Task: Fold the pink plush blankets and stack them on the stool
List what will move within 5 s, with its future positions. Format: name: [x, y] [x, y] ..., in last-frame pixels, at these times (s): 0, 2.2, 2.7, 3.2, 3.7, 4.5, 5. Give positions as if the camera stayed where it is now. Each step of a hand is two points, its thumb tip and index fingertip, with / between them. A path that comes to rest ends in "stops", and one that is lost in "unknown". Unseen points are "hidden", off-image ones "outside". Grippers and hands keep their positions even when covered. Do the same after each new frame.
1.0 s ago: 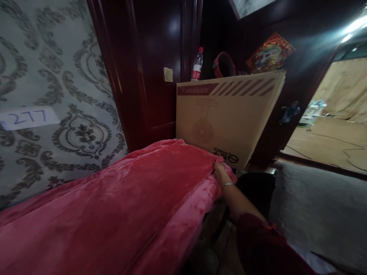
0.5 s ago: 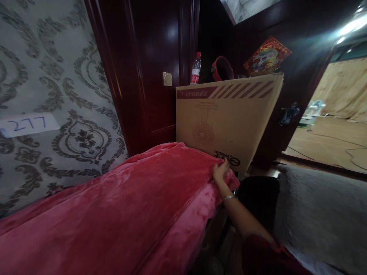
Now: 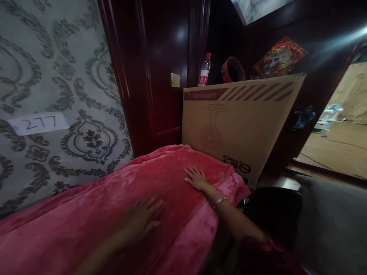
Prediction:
pink plush blanket: [115, 218] [132, 199] [126, 203] [124, 210] [116, 216] [111, 220] [118, 224]
right hand: [184, 178]/[184, 170] [180, 156]/[181, 153] [204, 163]/[204, 160] [208, 166]/[209, 162] [209, 166]/[210, 162] [208, 167]/[208, 163] [195, 164]/[195, 159]

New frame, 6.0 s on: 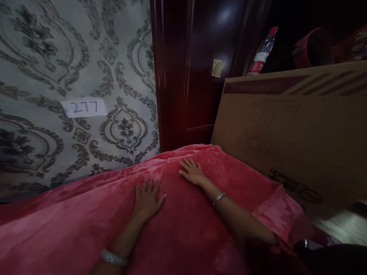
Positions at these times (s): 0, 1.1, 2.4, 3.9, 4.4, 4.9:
pink plush blanket: [149, 222] [148, 242] [143, 248] [144, 239] [116, 253] [109, 263]
left hand: [165, 194]/[160, 181] [128, 207]/[121, 192] [52, 244]/[50, 225] unknown
right hand: [181, 171]/[182, 162] [180, 178]/[180, 170] [106, 242]/[113, 216] [119, 236]/[122, 215] unknown

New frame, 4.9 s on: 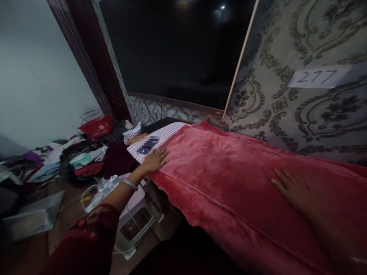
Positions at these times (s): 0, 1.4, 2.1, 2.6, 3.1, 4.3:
pink plush blanket: [270, 183] [286, 201] [281, 189] [284, 191] [305, 206] [317, 206]
left hand: [168, 160]/[170, 152] [162, 154]/[163, 149] [156, 153]/[155, 151] [160, 147]/[155, 149] [217, 134]/[212, 134] [255, 200]/[266, 202]

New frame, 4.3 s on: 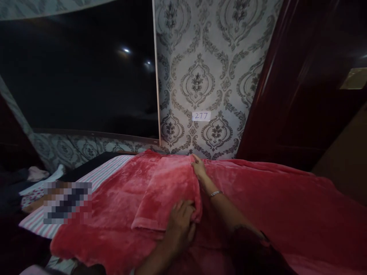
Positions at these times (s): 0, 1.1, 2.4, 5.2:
pink plush blanket: [224, 202] [235, 205] [234, 200] [208, 196]
left hand: [191, 220]/[197, 218] [168, 205]/[168, 198] [147, 231]/[154, 203] unknown
right hand: [191, 164]/[191, 155] [205, 191]/[207, 177] [211, 202]/[210, 187] [173, 147]/[173, 147]

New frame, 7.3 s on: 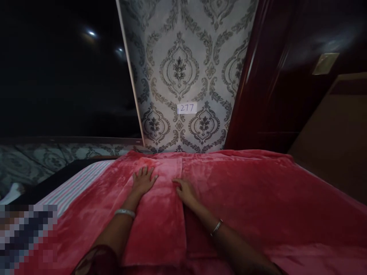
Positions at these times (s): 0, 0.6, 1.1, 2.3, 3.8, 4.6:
pink plush blanket: [212, 202] [216, 206] [213, 202] [205, 197] [210, 183] [205, 195]
right hand: [177, 188]/[171, 180] [180, 188]/[175, 179] [164, 175]/[168, 163] [228, 188]/[225, 177] [350, 195]/[350, 196] [265, 222]/[255, 215]

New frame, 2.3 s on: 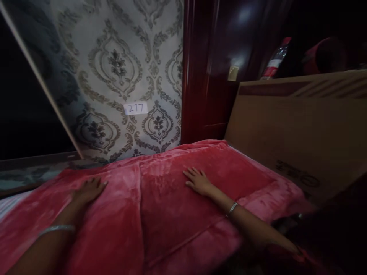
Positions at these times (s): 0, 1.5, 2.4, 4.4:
pink plush blanket: [166, 199] [170, 183] [165, 198] [153, 202]
right hand: [185, 183]/[183, 173] [253, 163]/[254, 164] [212, 203]/[206, 199] [181, 229]/[176, 230]

